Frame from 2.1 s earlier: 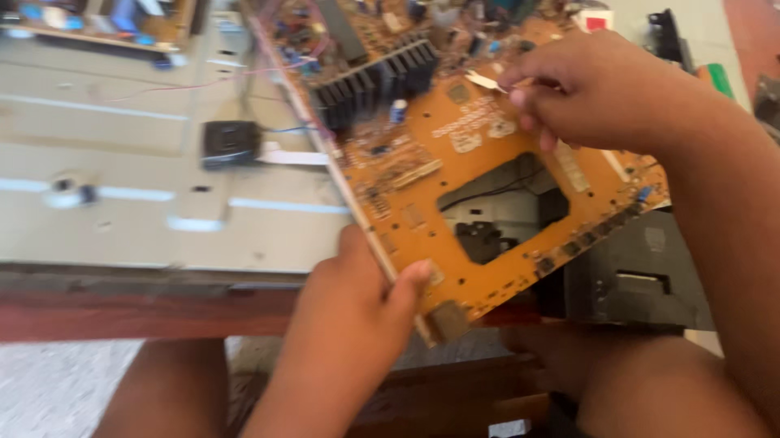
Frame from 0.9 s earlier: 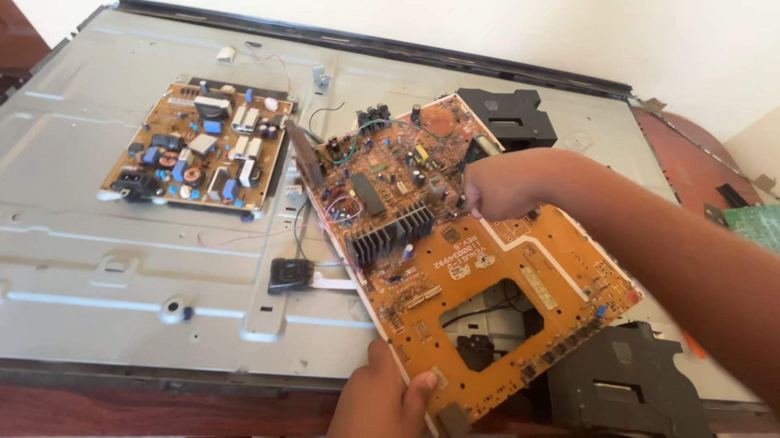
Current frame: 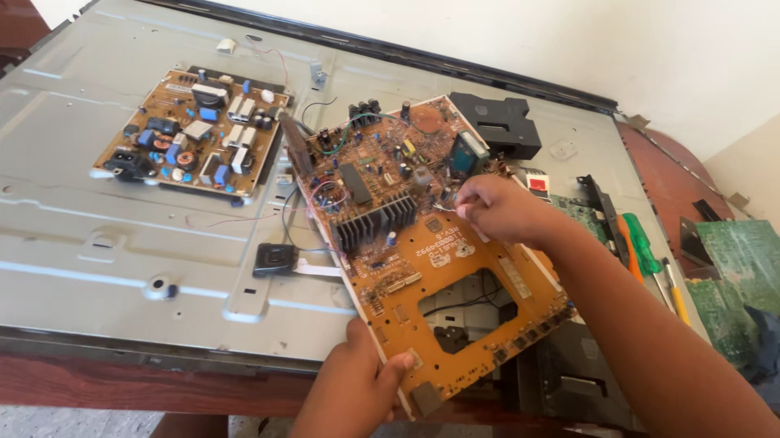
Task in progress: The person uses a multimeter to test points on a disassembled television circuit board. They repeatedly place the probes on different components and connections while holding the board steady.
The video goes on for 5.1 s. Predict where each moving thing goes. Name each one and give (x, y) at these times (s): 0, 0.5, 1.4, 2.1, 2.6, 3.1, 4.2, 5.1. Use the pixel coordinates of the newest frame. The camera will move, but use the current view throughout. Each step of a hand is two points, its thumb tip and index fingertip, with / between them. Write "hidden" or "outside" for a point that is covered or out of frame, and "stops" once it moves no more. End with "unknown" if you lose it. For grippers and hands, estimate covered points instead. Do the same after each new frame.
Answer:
large orange circuit board with cutout: (434, 229) (435, 228) (425, 230) (425, 232) (421, 229) (424, 231) (430, 227) (411, 226)
small metal-tipped hand tool: (450, 208) (449, 198) (444, 195) (464, 204) (451, 199) hidden (523, 195) (493, 231)
left hand: (409, 353)/(376, 344) (411, 350)/(379, 337) (411, 354)/(374, 346) (412, 357)/(378, 348) (412, 352)/(376, 347) (413, 354)/(377, 347) (376, 277)/(375, 259) (398, 203)/(410, 168)
right hand: (462, 210)/(461, 211) (479, 219)/(471, 207) (475, 221)/(464, 202) (492, 212)/(482, 214) (479, 220)/(463, 207) (466, 219)/(467, 213) (503, 205)/(519, 213) (482, 274)/(496, 244)

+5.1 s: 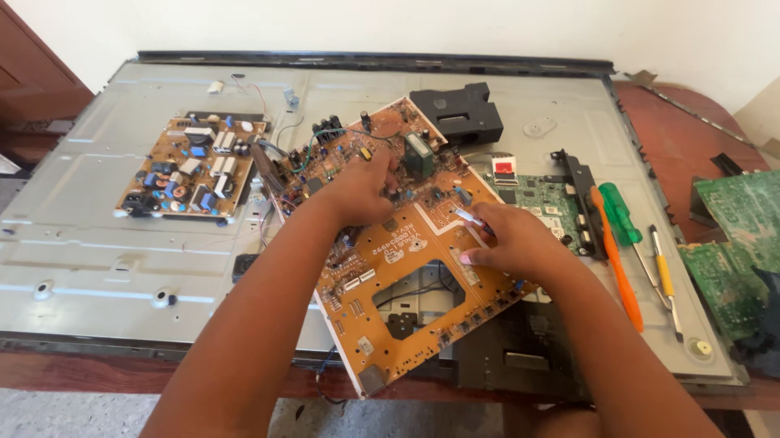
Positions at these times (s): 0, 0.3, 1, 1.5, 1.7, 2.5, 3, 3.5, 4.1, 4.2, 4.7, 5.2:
large orange circuit board with cutout: (394, 226) (392, 228) (393, 219) (374, 225) (366, 227) (357, 234) (357, 229) (364, 227) (366, 228) (366, 223) (360, 228) (356, 227)
small metal-tipped hand tool: (473, 221) (475, 220) (413, 204) (406, 199) (407, 195) (421, 188) (431, 190) (422, 176) (406, 202) (407, 197) (402, 194) (396, 193)
left hand: (383, 206)/(391, 171) (386, 207)/(394, 174) (340, 174)/(330, 157) (382, 326)/(374, 296) (375, 330)/(370, 309) (365, 336)/(363, 319) (361, 326)/(362, 311) (364, 328)/(368, 308) (363, 329)/(369, 304) (363, 329)/(370, 304) (359, 328)/(365, 309) (359, 325)/(364, 311)
right hand: (464, 265)/(479, 234) (465, 264)/(474, 224) (435, 217)/(430, 218) (441, 210)/(422, 204) (438, 216)/(420, 201) (442, 195)/(440, 195) (440, 206)/(444, 195) (446, 173)/(434, 173) (439, 200)/(419, 200) (436, 201)/(416, 200) (425, 207)/(410, 201) (411, 199)/(409, 199)

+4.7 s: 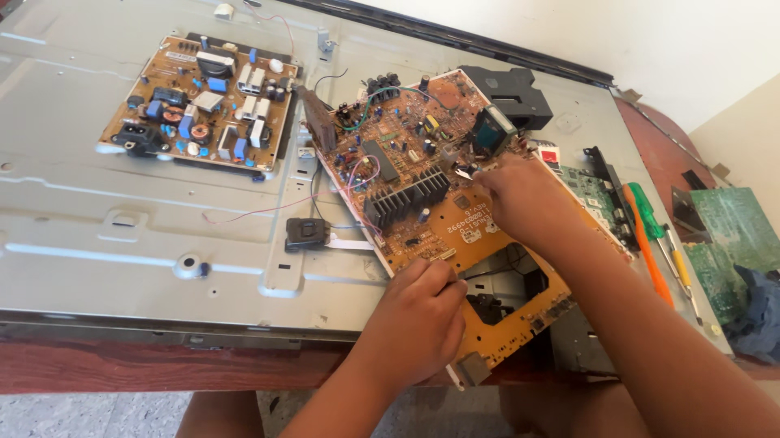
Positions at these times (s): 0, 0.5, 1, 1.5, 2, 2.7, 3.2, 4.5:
small metal-tipped hand tool: (468, 174) (462, 172) (462, 169) (462, 166) (461, 164) hidden hidden (484, 154)
right hand: (495, 190)/(476, 182) (478, 181)/(476, 179) (483, 180)/(478, 169) (479, 178)/(479, 162) (491, 181)/(492, 181) (487, 178)/(487, 180) (499, 145)/(508, 148) (491, 170)/(474, 171)

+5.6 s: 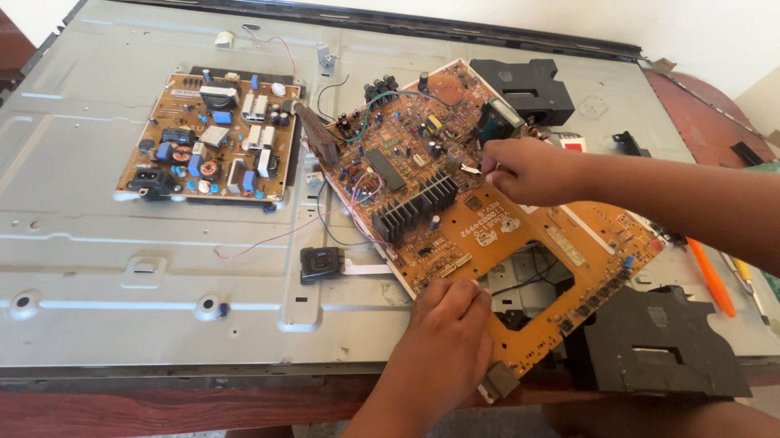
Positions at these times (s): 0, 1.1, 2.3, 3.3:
small metal-tipped hand tool: (477, 170) (491, 151) hidden (553, 166)
right hand: (491, 178)/(491, 176) (520, 160)/(515, 158) (489, 203)/(502, 189) (551, 193)/(566, 189)

